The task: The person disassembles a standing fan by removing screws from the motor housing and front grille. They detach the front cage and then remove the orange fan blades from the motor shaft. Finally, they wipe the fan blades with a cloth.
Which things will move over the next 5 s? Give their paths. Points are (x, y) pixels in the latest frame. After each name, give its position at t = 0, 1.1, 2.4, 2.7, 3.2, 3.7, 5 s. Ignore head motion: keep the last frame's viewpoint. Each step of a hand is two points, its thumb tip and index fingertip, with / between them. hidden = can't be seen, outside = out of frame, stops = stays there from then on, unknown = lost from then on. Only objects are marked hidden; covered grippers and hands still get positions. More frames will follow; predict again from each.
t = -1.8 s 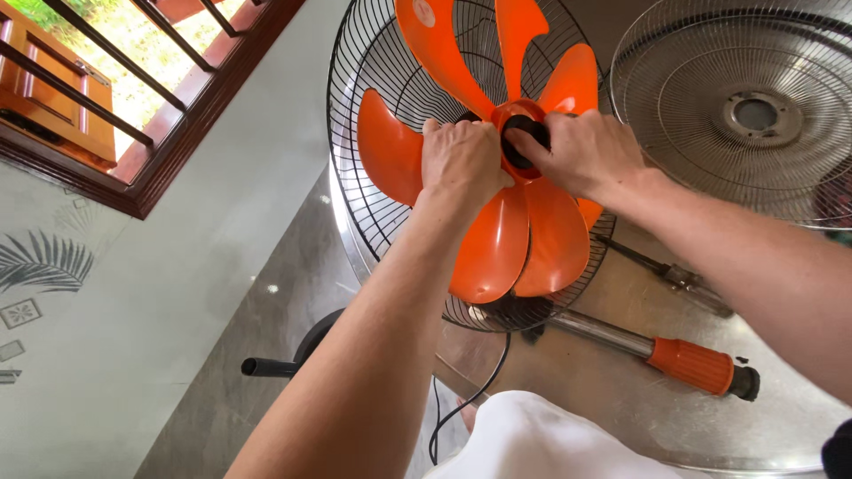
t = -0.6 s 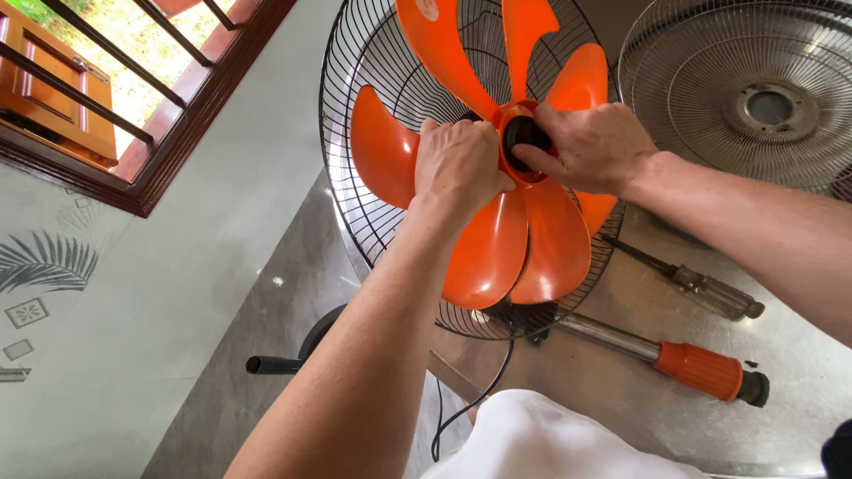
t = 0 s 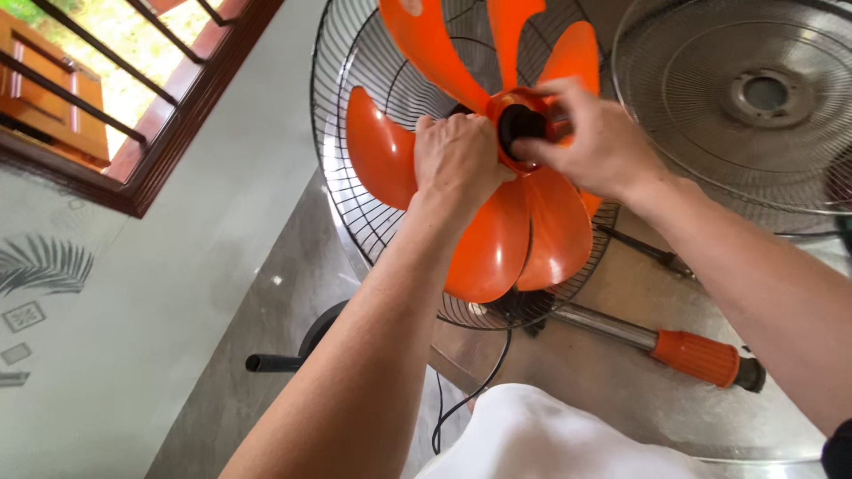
orange fan blade assembly: (516, 130) (513, 132) (756, 175) (731, 164) (725, 154) stops
black blade retaining knob: (520, 129) (520, 132) outside (835, 142) (834, 115) (587, 279) (562, 268)
fan motor with rear grille and pole: (455, 162) (455, 162) (455, 162) (455, 162) (433, 170) (424, 143) (391, 107)
left hand: (512, 179)/(481, 153) (509, 178)/(479, 156) (755, 218)/(703, 171) (617, 231)/(603, 235) (453, 274)/(445, 262) (405, 244)/(415, 225) (454, 199)/(432, 179)
right hand: (518, 128)/(549, 120) (528, 139)/(558, 137) outside (826, 149)/outside (829, 131)/outside (592, 279)/(600, 267) (562, 272)/(588, 254)

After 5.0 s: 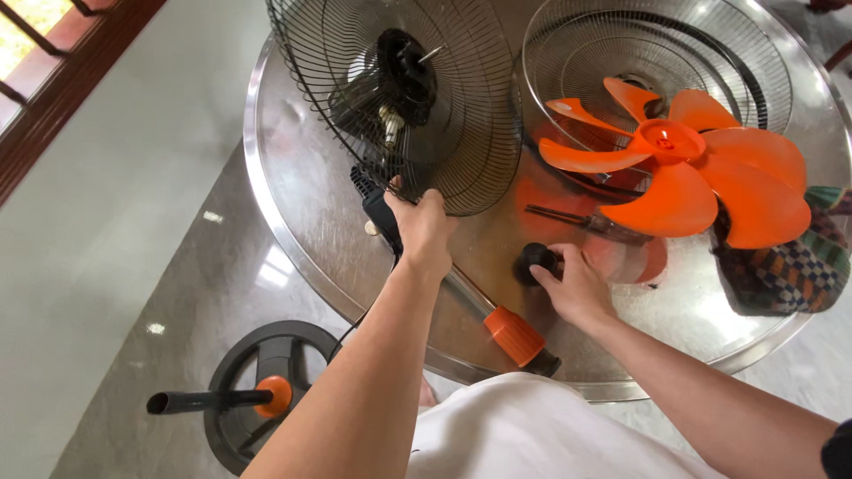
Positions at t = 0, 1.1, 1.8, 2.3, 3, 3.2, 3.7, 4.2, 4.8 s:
orange fan blade assembly: (670, 144) (670, 144) (737, 168) (665, 127) (560, 200) (539, 192) (513, 180) (573, 165) (583, 147)
black blade retaining knob: (535, 263) (534, 275) (660, 297) stops
fan motor with rear grille and pole: (386, 101) (387, 119) (460, 133) (517, 130) stops
multicolored checkered cloth: (788, 266) (788, 266) (788, 266) (788, 266) (788, 266) (788, 266) outside (753, 297) (787, 279)
left hand: (436, 199)/(410, 181) (442, 274)/(428, 287) (516, 285)/(499, 312) (639, 285)/(615, 257) (633, 286)/(597, 242) (617, 279)/(583, 235) (600, 262)/(561, 216) (636, 253)/(601, 211) (644, 237)/(625, 208)
right hand: (535, 267)/(555, 250) (543, 284)/(548, 254) (732, 246)/(722, 245) (725, 248)/(697, 251) (683, 281)/(656, 273) (777, 244)/(828, 231) outside (769, 196)/(733, 195) (843, 233)/(776, 214)

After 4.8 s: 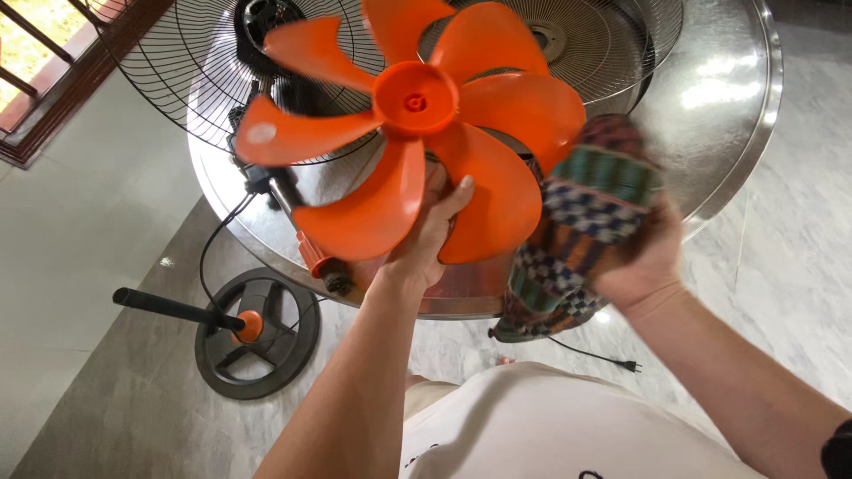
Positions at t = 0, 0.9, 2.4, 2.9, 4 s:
orange fan blade assembly: (415, 101) (440, 67) (459, 112) (472, 111) (424, 135)
multicolored checkered cloth: (583, 224) (560, 254) (604, 242) (610, 248) (567, 254)
left hand: (468, 184)/(470, 162) (491, 159)/(479, 132) (396, 218)/(414, 199) (418, 229)/(416, 224) (454, 185)/(423, 195)
right hand: (636, 183)/(584, 166) (597, 187)/(554, 180) (613, 91)/(607, 99) (653, 64)/(643, 94) (505, 186)/(523, 179)

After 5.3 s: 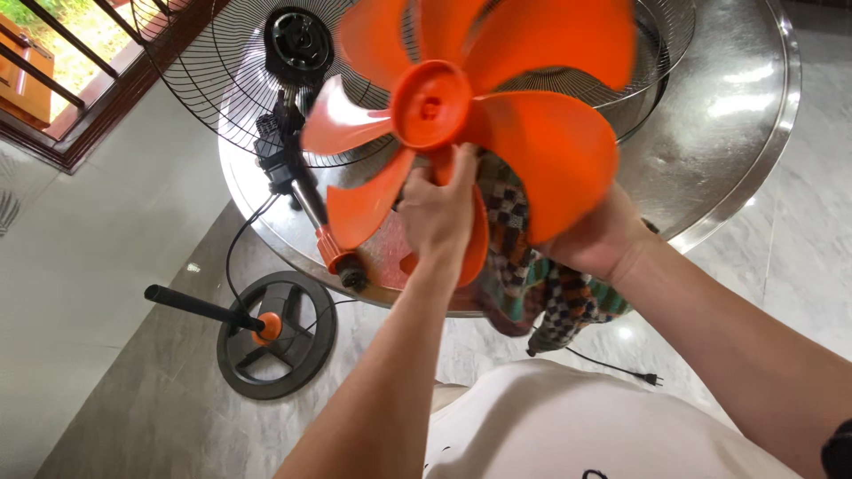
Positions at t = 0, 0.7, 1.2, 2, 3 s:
orange fan blade assembly: (431, 106) (383, 119) (372, 107) (395, 114) (390, 117)
multicolored checkered cloth: (539, 273) (523, 262) (550, 221) (573, 233) (528, 241)
left hand: (459, 145)/(440, 170) (420, 133)/(423, 172) (426, 141)/(390, 177) (449, 153)/(416, 184) (440, 139)/(415, 176)
right hand: (570, 149)/(533, 148) (549, 193)/(515, 180) (567, 136)/(556, 113) (618, 146)/(590, 157) (555, 150)/(519, 176)

